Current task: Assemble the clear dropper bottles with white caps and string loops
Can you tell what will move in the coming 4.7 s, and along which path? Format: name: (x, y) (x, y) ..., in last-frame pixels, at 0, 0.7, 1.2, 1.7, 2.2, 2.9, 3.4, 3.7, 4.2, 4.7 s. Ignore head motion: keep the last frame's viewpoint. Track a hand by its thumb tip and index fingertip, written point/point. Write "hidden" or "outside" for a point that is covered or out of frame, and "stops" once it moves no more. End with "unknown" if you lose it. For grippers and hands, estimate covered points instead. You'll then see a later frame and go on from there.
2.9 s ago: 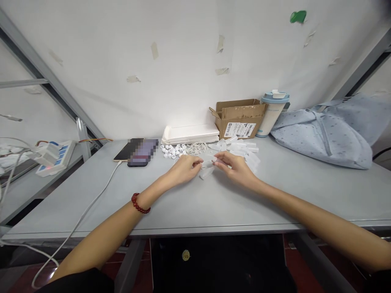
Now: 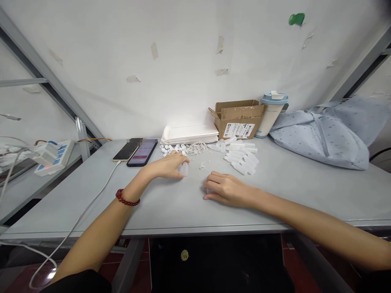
clear dropper bottle: (206, 190) (212, 167) (214, 162) (212, 166) (211, 166) (212, 164) (213, 164) (212, 165) stops
white string loop: (202, 166) (202, 166) (203, 162) (204, 162) (208, 163) (210, 162) (210, 162) (210, 163) hidden hidden
left hand: (183, 176)/(190, 164) (199, 167)/(206, 165) (202, 162)/(207, 164) (205, 163)/(208, 159) (207, 166)/(213, 160) (207, 165)/(213, 164) (206, 164)/(212, 165) (207, 165)/(211, 164) (216, 176)/(216, 165) (215, 176)/(215, 168)
right hand: (205, 198)/(206, 192) (214, 170)/(215, 166) (216, 163)/(221, 163) (213, 169)/(215, 166) (213, 171)/(209, 161) (213, 168)/(211, 161) (213, 169)/(214, 161) (213, 170)/(215, 164) (213, 166)/(215, 163) (212, 166)/(214, 165)

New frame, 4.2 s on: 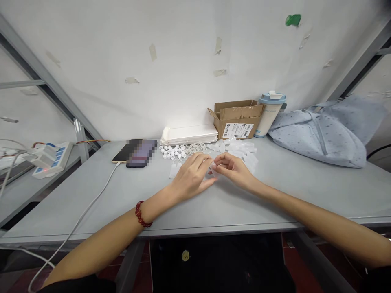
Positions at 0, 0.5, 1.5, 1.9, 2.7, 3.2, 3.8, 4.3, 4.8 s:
clear dropper bottle: (213, 167) (212, 168) (189, 168) (190, 169) (190, 170) (190, 170) (190, 170) (190, 170) hidden
left hand: (216, 177)/(216, 165) (215, 176)/(215, 168) (188, 174)/(194, 161) (187, 175)/(195, 165) (184, 154)/(188, 156) (187, 154)/(189, 153) (187, 148)/(188, 140) (199, 157)/(202, 158) (204, 161)/(207, 162)
right hand: (213, 167)/(215, 164) (212, 167)/(214, 165) (212, 168)/(214, 166) (212, 169)/(213, 166) (223, 160)/(219, 157) (225, 163)/(221, 159) (226, 162)/(222, 158) (231, 164)/(224, 158) (220, 162)/(217, 156)

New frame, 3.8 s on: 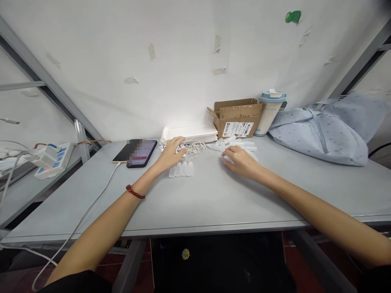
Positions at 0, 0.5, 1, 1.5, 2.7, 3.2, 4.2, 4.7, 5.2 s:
clear dropper bottle: (228, 160) (229, 160) (226, 160) (212, 166) stops
white string loop: hidden (199, 156) (204, 158) (209, 163) hidden hidden (208, 165) (211, 164) (211, 163)
left hand: (186, 148)/(187, 139) (199, 156)/(201, 157) (203, 160)/(206, 161) (206, 164)/(210, 166) (208, 172)/(217, 170) (208, 173)/(217, 173) (204, 166)/(209, 167) stops
right hand: (226, 161)/(222, 158) (231, 163)/(224, 157) (219, 161)/(216, 156) (212, 170)/(210, 162) (213, 170)/(211, 167) (213, 170)/(212, 167) (213, 171)/(213, 170) (213, 172)/(211, 167) (213, 173)/(211, 167)

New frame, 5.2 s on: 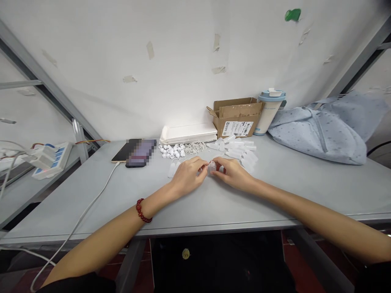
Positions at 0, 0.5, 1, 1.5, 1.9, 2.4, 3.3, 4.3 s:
clear dropper bottle: (212, 168) (213, 168) (212, 168) (213, 168) (213, 170) (201, 167) (195, 166) (195, 169)
left hand: (205, 168)/(210, 167) (207, 170)/(213, 168) (207, 169)/(210, 170) (210, 172)/(215, 165) (214, 179)/(217, 165) (203, 175)/(206, 155) (195, 175)/(200, 156) (190, 150)/(193, 154)
right hand: (212, 172)/(211, 167) (212, 172)/(212, 170) (212, 172)/(215, 173) (210, 171)/(219, 175) (209, 171)/(217, 177) (209, 175)/(203, 167) (209, 185)/(198, 172) (222, 166)/(226, 169)

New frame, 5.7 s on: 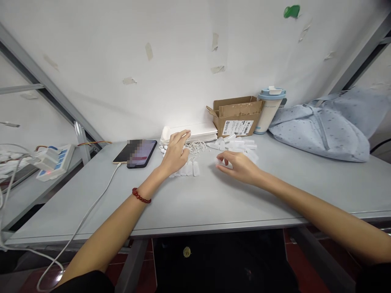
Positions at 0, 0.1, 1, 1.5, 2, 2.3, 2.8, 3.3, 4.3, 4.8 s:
clear dropper bottle: (221, 164) (220, 163) (212, 165) stops
left hand: (185, 148)/(194, 135) (187, 150)/(196, 137) (211, 162)/(211, 160) (212, 162)/(213, 161) (212, 164)/(215, 163) (211, 162)/(214, 163) (211, 164)/(213, 166) (211, 165)/(214, 164) (211, 167)/(212, 169) (211, 165)/(209, 169)
right hand: (219, 165)/(218, 162) (217, 165)/(217, 162) (214, 169)/(212, 166) (214, 169)/(211, 165) (214, 170)/(211, 163) (213, 171)/(212, 167) (213, 171)/(212, 165) (213, 170)/(211, 164) stops

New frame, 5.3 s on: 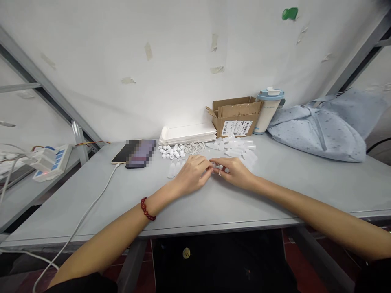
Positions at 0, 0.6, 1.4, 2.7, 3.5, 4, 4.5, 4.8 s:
clear dropper bottle: (218, 168) (217, 169) (206, 164) (200, 167) stops
left hand: (211, 169)/(212, 171) (216, 177)/(219, 162) (207, 171)/(206, 157) (208, 177)/(206, 161) stops
right hand: (214, 169)/(208, 164) (217, 168)/(213, 149) (212, 171)/(212, 145) (211, 183)/(201, 170) (211, 181)/(202, 168) (208, 179)/(201, 170) stops

